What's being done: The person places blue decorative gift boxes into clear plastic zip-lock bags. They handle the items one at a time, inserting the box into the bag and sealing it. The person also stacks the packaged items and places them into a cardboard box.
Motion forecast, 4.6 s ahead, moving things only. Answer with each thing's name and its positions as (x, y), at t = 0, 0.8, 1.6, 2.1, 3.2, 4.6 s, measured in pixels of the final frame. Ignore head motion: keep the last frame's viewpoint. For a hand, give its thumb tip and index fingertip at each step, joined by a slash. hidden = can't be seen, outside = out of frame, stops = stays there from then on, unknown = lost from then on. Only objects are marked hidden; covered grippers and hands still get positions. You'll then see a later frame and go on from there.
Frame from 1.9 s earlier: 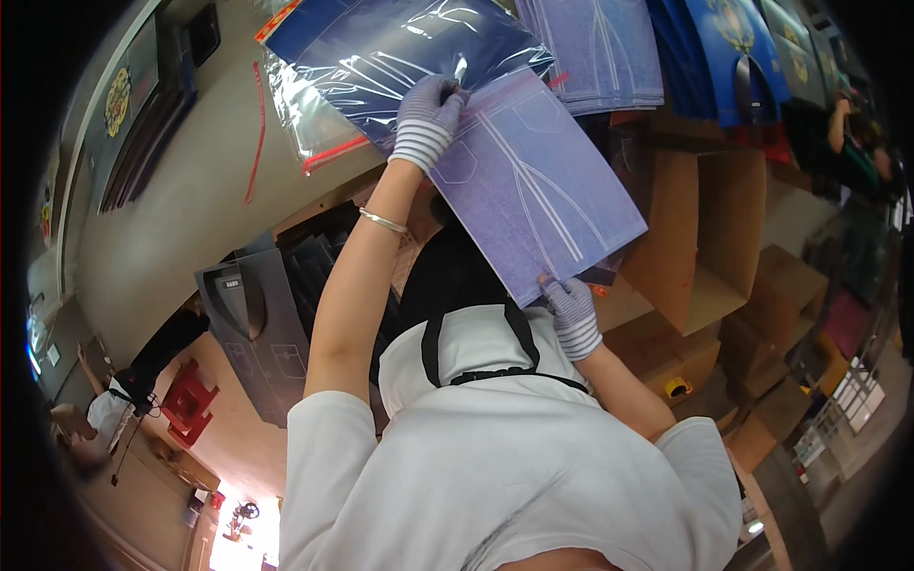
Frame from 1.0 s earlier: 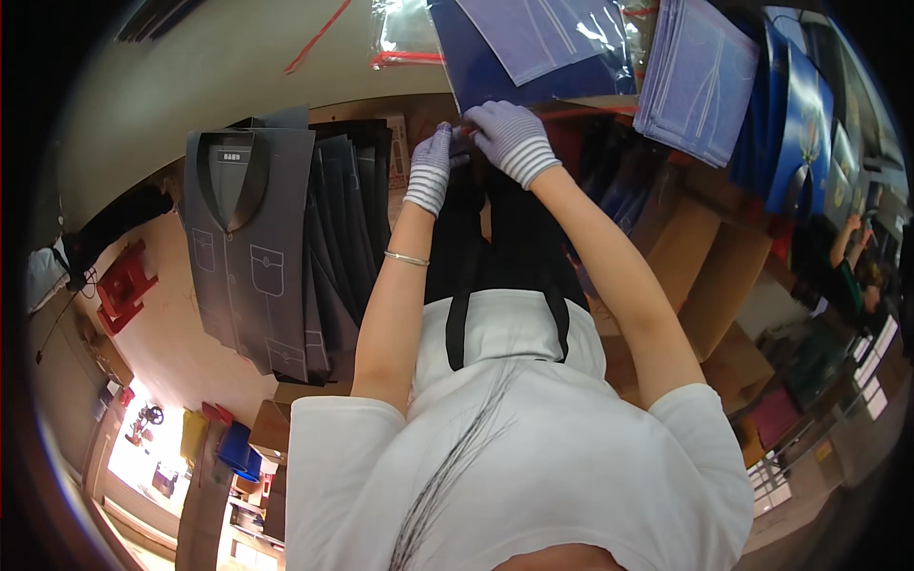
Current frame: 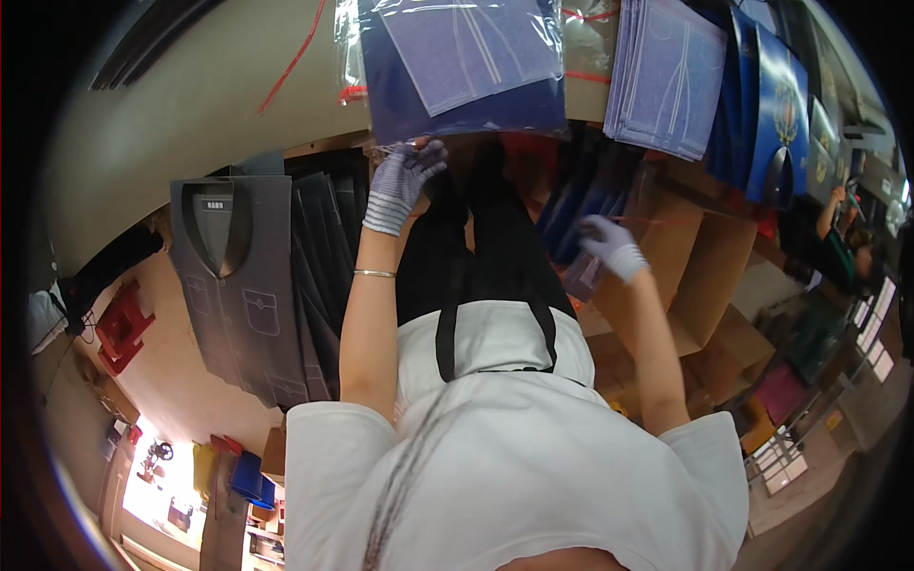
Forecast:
lavender paper trousers: (468, 49) (460, 16) (665, 334) (615, 202) (595, 203) (632, 272)
navy paper shirt in clear bag: (464, 60) (452, 14) (625, 328) (603, 215) (584, 212) (627, 266)
stack of bagged paper clothes: (588, 207) (588, 207) (588, 207) (588, 207) (569, 213) (615, 234)
red adhesive backing strip: (637, 220) hidden hidden (660, 302) (660, 302) hidden
left hand: (394, 140)/(423, 140) (327, 115)/(357, 90) (636, 322)/(644, 317) (582, 193)/(576, 190) (564, 190)/(543, 171) (599, 280)/(583, 232)
right hand: (588, 238)/(585, 221) (525, 53)/(545, 50) (688, 341)/(681, 334) (641, 217)/(644, 214) (643, 219)/(638, 219) (631, 296)/(630, 281)

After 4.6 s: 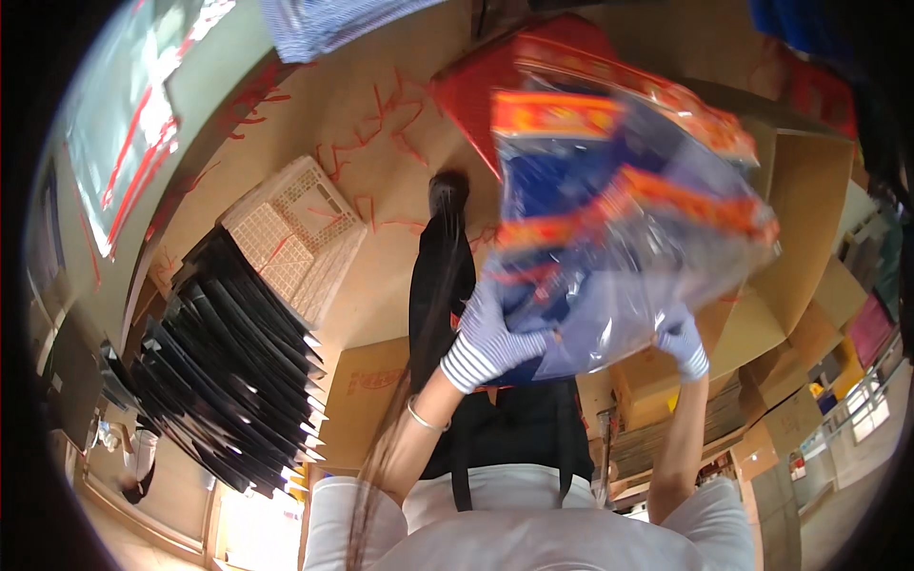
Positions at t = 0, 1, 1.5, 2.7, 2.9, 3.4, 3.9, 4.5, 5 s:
lavender paper trousers: (628, 311) hidden hidden hidden hidden (568, 423) (805, 381) (671, 254) (659, 235)
navy paper shirt in clear bag: (636, 278) (562, 212) (573, 213) (560, 262) (555, 299) (593, 347) (821, 346) (676, 254) (663, 229)
stack of bagged paper clothes: (607, 214) (600, 94) (610, 98) (598, 125) (605, 158) (670, 380) (859, 397) (709, 261) (694, 236)
left hand: (561, 335)/(517, 243) (418, 176)/(427, 142) (431, 179)/(435, 139) (403, 201)/(396, 164) (412, 209)/(402, 174) (535, 378)/(502, 320) (863, 341)/(861, 303) (704, 197)/(681, 178) (681, 185)/(665, 170)
right hand: (653, 324)/(656, 286) (669, 185)/(668, 161) unknown

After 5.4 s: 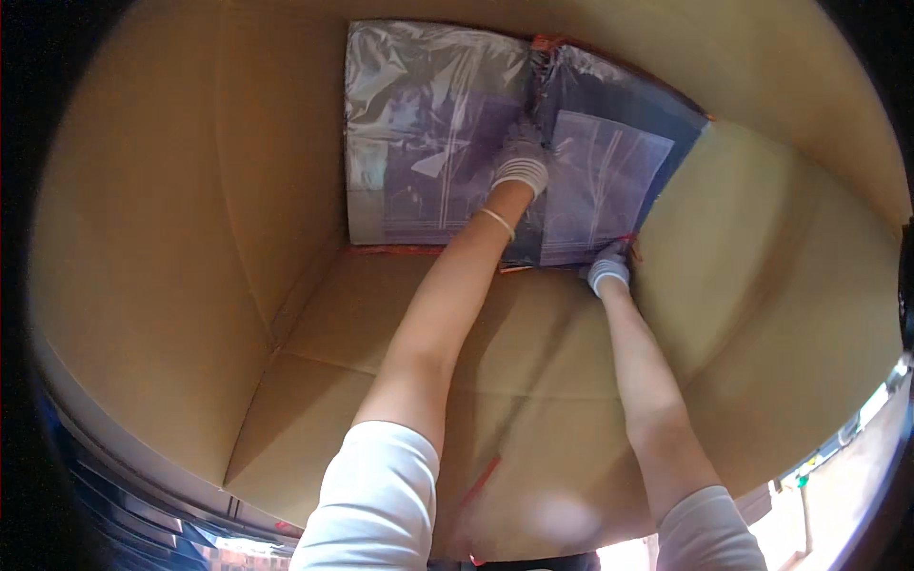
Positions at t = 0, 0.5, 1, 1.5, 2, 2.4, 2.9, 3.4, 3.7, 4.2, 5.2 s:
navy paper shirt in clear bag: (607, 160) (591, 162) (587, 160) (587, 160) hidden hidden hidden hidden hidden hidden hidden
stack of bagged paper clothes: (607, 160) (578, 171) (560, 193) (560, 193) (560, 193) (560, 193) (560, 193) hidden hidden hidden hidden
stack of blue paper shirts: (106, 480) (106, 480) (106, 480) (106, 480) (106, 480) (106, 480) (112, 488) (114, 502) (106, 486) (136, 546) outside
blue paper shirt with gold emblem: (104, 499) (104, 499) (104, 499) (104, 499) (104, 499) (104, 499) (102, 455) (100, 466) (89, 448) (121, 517) outside
left hand: (545, 148)/(516, 112) (497, 224)/(496, 207) (390, 165)/(383, 153) outside (422, 539)/(426, 528) (253, 535)/(245, 520) (216, 459)/(212, 440) (181, 513)/(169, 473) (143, 480)/(153, 446) (172, 524)/(167, 502) outside
right hand: (585, 265)/(608, 244) (518, 145)/(517, 134) (510, 224)/(505, 207) (552, 457)/(545, 429) outside/(303, 534) unknown

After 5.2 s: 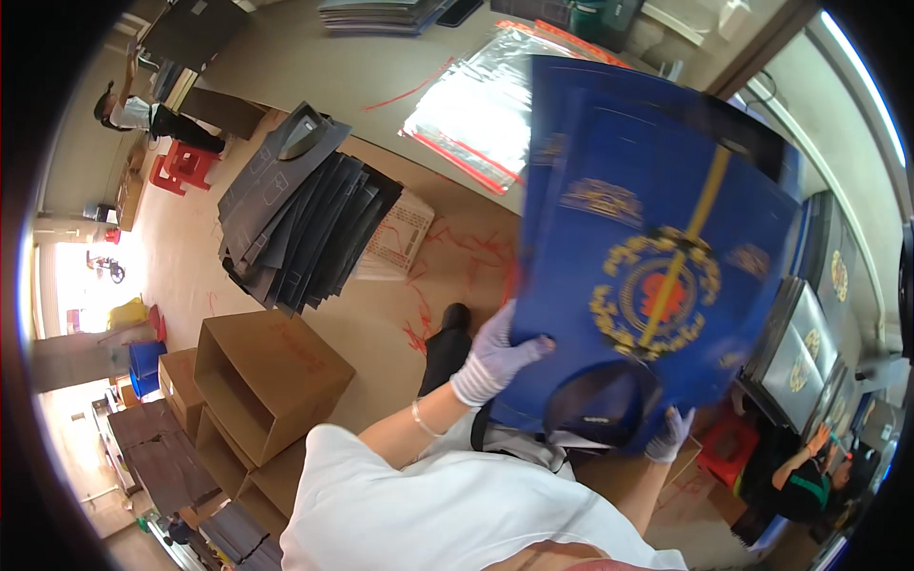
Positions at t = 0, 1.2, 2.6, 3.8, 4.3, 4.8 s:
stack of blue paper shirts: (650, 264) (354, 64) (370, 62) stops
blue paper shirt with gold emblem: (657, 278) (341, 46) (465, 178) (578, 251) (507, 164) (561, 264)
clear plastic bag with orange header: (478, 107) (478, 107) (478, 107) (522, 111) (513, 109) (515, 91)
stack of lavender paper trousers: (625, 217) (625, 217) (662, 258) hidden (572, 82) (572, 82)
left hand: (551, 340)/(546, 304) (348, 87)/(347, 90) (383, 172)/(402, 168) (530, 150)/(530, 152) (528, 142)/(527, 146) (510, 94)/(509, 92)
right hand: (671, 408)/(681, 381) (425, 43)/(436, 41) (655, 307)/(656, 309) (548, 402)/(558, 407) (511, 328)/(527, 318) (582, 404)/(594, 398)

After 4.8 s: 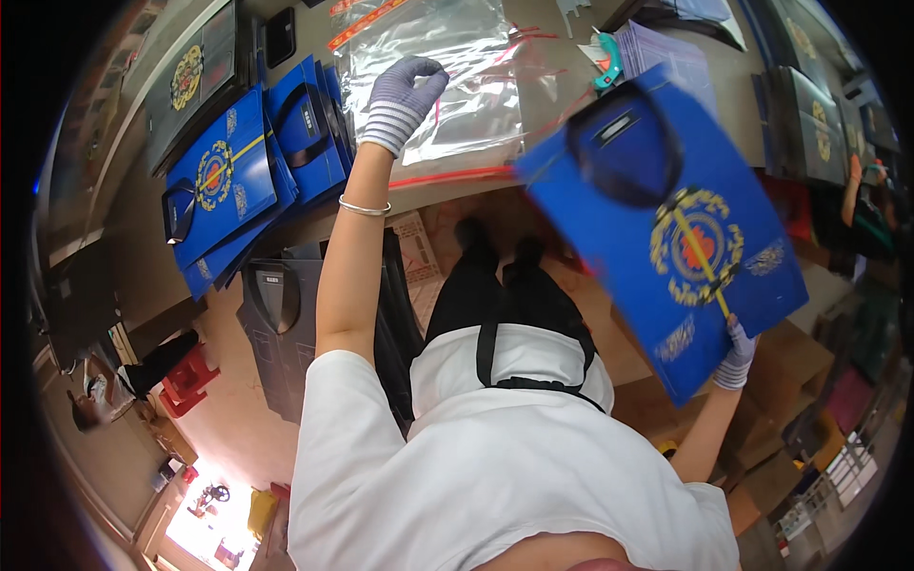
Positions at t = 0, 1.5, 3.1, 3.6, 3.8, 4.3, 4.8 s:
blue paper shirt with gold emblem: (671, 236) (541, 201) (504, 171) (501, 168) (501, 163) (496, 171) (553, 165)
clear plastic bag with orange header: (436, 64) (419, 75) (436, 85) (443, 66) (448, 62) (457, 48) (455, 40)
left hand: (447, 76)/(440, 72) (388, 174)/(386, 172) (424, 156)/(424, 165) (402, 125)/(395, 117) (407, 115)/(397, 105) (413, 118)/(417, 117) (432, 87)/(421, 62)
right hand: (727, 314)/(728, 299) (596, 268)/(597, 253) outside (563, 53)/(558, 55) (581, 80)/(576, 79) (584, 235)/(576, 229) (603, 229)/(604, 217)

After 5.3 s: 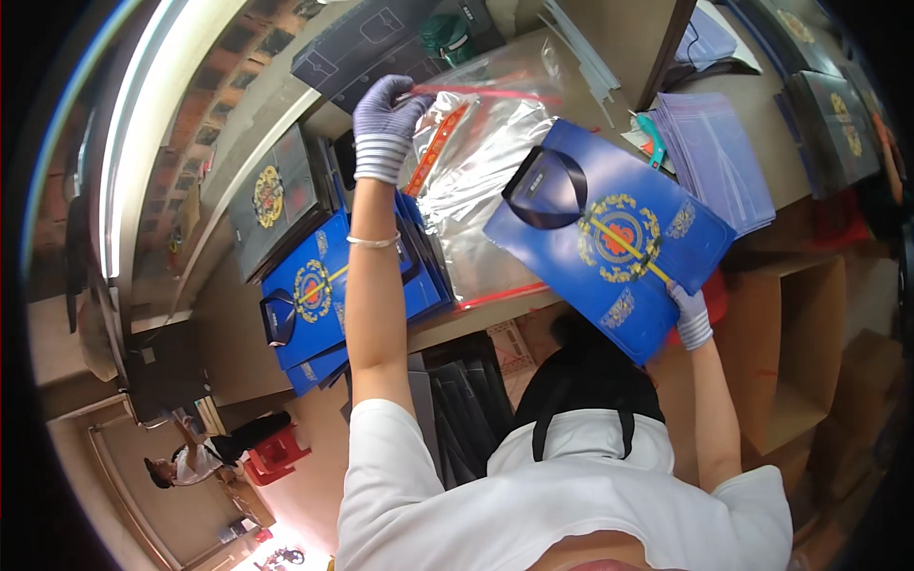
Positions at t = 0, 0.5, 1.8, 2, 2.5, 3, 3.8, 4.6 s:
blue paper shirt with gold emblem: (611, 236) (663, 336) (649, 318) (658, 305) (660, 293) (662, 277) (657, 293) (589, 282)
clear plastic bag with orange header: (486, 121) (510, 158) (506, 198) (516, 205) (521, 184) (522, 172) (518, 201) (536, 192)
left hand: (436, 100)/(424, 92) (499, 176)/(493, 171) (502, 277)/(502, 263) (492, 284)/(490, 275) (522, 254)/(507, 230) (511, 225)/(504, 216) (502, 269)/(501, 261) (507, 252)/(502, 254)
right hand: (672, 282)/(669, 274) (742, 368)/(735, 342) (716, 373)/(715, 363) (717, 369)/(715, 355) (720, 352)/(721, 334) (728, 336)/(727, 318) (721, 358)/(721, 345) (666, 207)/(661, 207)

